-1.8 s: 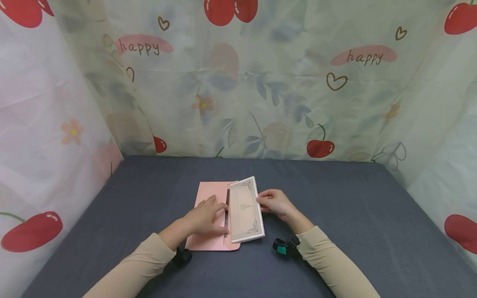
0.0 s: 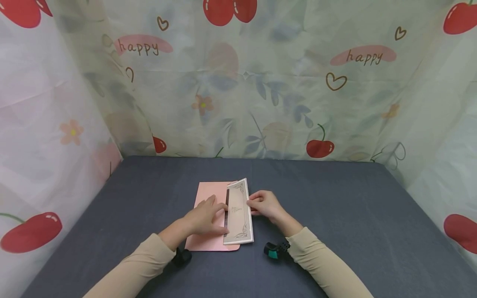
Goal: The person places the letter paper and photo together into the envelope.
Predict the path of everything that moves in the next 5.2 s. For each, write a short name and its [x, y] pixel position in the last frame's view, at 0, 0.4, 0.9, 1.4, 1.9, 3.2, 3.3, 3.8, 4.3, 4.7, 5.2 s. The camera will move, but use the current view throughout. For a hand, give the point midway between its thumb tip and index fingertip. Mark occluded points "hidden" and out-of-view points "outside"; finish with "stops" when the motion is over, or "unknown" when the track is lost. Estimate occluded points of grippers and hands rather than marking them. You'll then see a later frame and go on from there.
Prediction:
right hand: [247, 200] [246, 200] [243, 201] [241, 201] [241, 200] [238, 201] [238, 201] [236, 201] [234, 202] stops

